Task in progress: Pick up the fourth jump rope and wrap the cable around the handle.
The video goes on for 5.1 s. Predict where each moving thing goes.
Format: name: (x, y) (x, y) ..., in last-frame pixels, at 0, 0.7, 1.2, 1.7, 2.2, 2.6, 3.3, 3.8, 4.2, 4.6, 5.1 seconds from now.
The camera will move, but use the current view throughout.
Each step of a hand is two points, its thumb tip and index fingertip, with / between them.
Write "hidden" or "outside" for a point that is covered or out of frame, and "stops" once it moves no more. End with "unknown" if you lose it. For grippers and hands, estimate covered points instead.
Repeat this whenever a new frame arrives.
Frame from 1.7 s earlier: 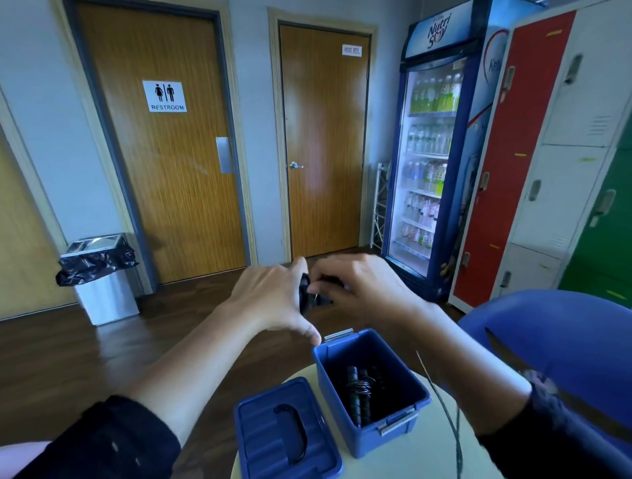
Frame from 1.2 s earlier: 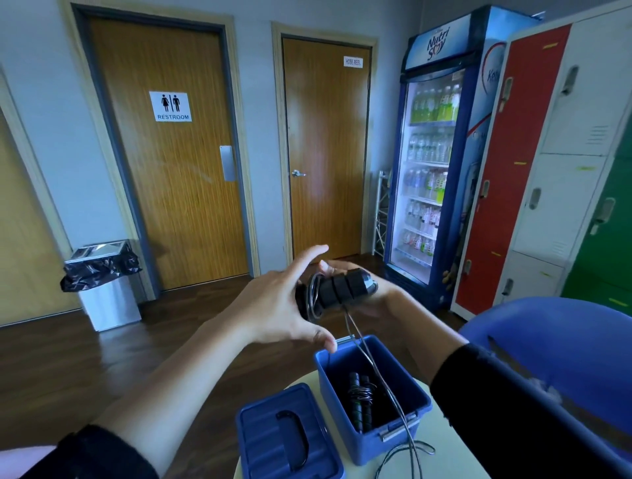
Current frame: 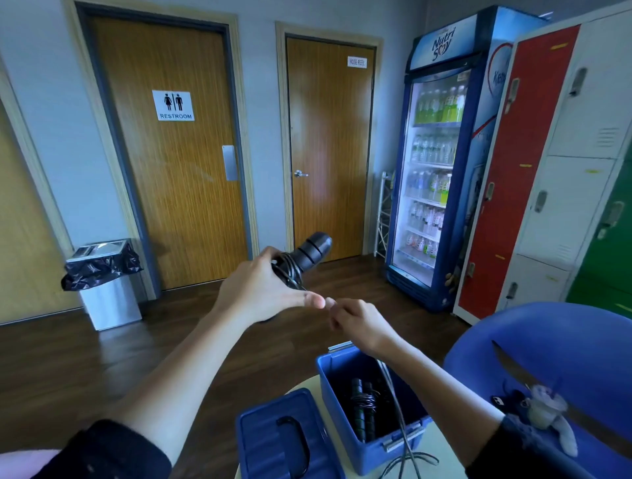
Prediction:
black jump rope with foam handles: (288, 270) (307, 290) (317, 273) (296, 256) (321, 288) (322, 263) (322, 279) (324, 288) (292, 261) (313, 278) (315, 279)
left hand: (326, 301)/(286, 259) (335, 319)/(328, 290) (351, 308)/(337, 268) (333, 288)/(282, 246) (345, 320)/(343, 275) (353, 297)/(338, 246) (350, 308)/(343, 272) (361, 318)/(345, 280) (331, 299)/(284, 246) (350, 299)/(310, 269) (342, 297)/(336, 262)
right hand: (328, 299)/(336, 327) (303, 263)/(321, 255) (334, 272)/(345, 305) (331, 290)/(342, 300) (313, 265)/(328, 239) (345, 260)/(336, 271) (331, 271)/(330, 279) (324, 288)/(323, 298) (325, 288)/(332, 304) (317, 284)/(320, 264) (312, 230)/(328, 249)

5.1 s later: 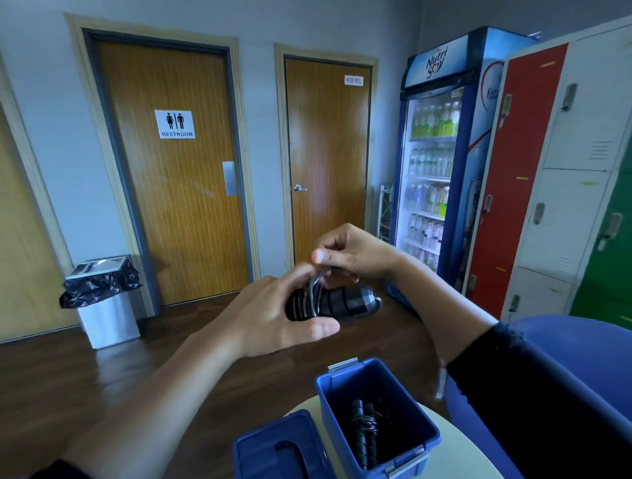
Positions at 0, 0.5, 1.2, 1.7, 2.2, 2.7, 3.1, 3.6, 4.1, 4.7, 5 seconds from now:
black jump rope with foam handles: (310, 302) (287, 273) (325, 304) (319, 309) (314, 311) (305, 316) (299, 310) (293, 307) (290, 297) (292, 294) (286, 292)
left hand: (336, 322)/(331, 284) (320, 294)/(297, 261) (359, 328)/(311, 304) (346, 326)/(329, 299) (342, 331)/(316, 300) (335, 334)/(310, 305) (327, 330)/(300, 305) (323, 334)/(293, 299) (324, 333)/(291, 282) (323, 330)/(292, 275) (320, 324)/(288, 274)
right hand: (306, 251)/(323, 270) (316, 283)/(318, 322) (307, 307)/(320, 282) (321, 290)/(315, 285) (332, 290)/(321, 291) (322, 293)/(340, 301) (330, 330)/(325, 293) (330, 314)/(319, 291) (318, 315)/(307, 283) (339, 268)/(300, 288) (334, 264)/(298, 292)

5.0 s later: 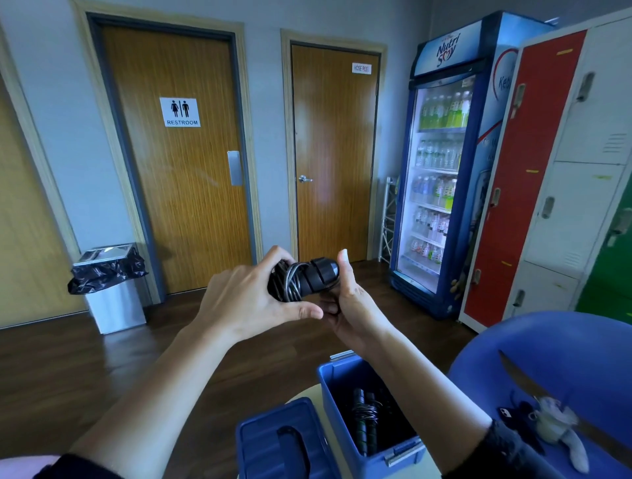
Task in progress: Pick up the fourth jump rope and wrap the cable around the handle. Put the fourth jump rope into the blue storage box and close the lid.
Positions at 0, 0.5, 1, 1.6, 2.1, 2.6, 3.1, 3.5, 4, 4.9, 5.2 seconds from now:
black jump rope with foam handles: (290, 281) (290, 285) (296, 293) (291, 285) (290, 281) (296, 277) (303, 280) (325, 297) (397, 354) (392, 385) (389, 384)
left hand: (324, 313)/(292, 263) (325, 315)/(289, 268) (325, 339)/(299, 265) (254, 245)/(258, 263) (252, 244)/(247, 274) (265, 237)/(259, 265) (267, 245)/(266, 271) (294, 273)/(299, 288) (363, 348)/(363, 353) (370, 407)/(357, 384) (365, 410)/(348, 390)
right hand: (339, 254)/(302, 281) (336, 256)/(327, 297) (321, 237)/(302, 289) (322, 248)/(332, 281) (324, 236)/(327, 240) (332, 238)/(332, 261) (328, 235)/(343, 253) (316, 279)/(348, 285) (379, 337)/(399, 325) (377, 389)/(386, 367) (378, 391)/(381, 364)

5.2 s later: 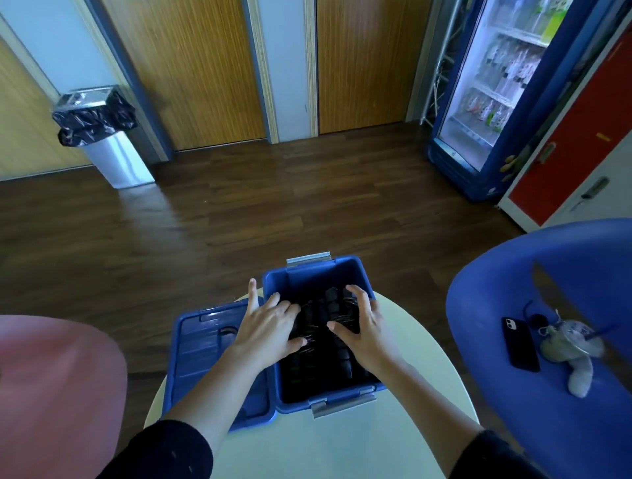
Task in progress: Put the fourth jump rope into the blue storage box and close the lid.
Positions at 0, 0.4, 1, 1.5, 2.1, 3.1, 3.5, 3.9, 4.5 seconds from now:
black jump rope with foam handles: (341, 321) (332, 321) (331, 332) (331, 332) (331, 332) hidden hidden hidden hidden
blue box lid with black handle: (217, 363) (217, 363) (217, 363) (217, 363) (212, 369) (321, 331) (322, 330) (330, 332) (328, 332)
left hand: (309, 338)/(297, 307) (308, 338)/(293, 308) (306, 340)/(296, 300) (215, 348)/(208, 326) (197, 378)/(181, 345) (298, 335)/(280, 301) (319, 287)/(297, 254) (333, 294)/(309, 258) (305, 260)/(298, 257)
right hand: (329, 321)/(346, 284) (326, 329)/(343, 292) (322, 333)/(344, 298) (217, 338)/(228, 308) (225, 371)/(261, 333) (347, 325)/(378, 290) (344, 323)/(370, 286) (334, 279)/(355, 247) (317, 256)/(323, 259)

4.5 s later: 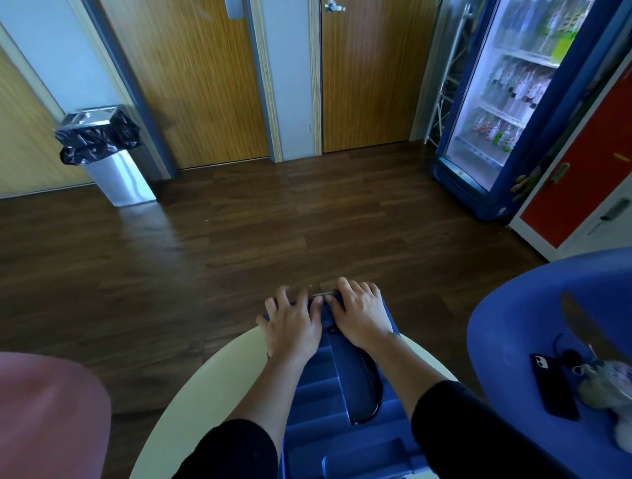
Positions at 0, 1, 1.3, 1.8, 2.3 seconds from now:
blue box lid with black handle: (344, 385) (342, 387) (349, 402) (343, 393) (345, 391)
left hand: (316, 296)/(307, 292) (347, 399)/(333, 356) outside/(347, 411) outside/(343, 430) (353, 460)/(343, 438)
right hand: (329, 292)/(335, 294) (357, 383)/(355, 350) outside/(364, 420) outside/(364, 419) (374, 455)/(364, 424)

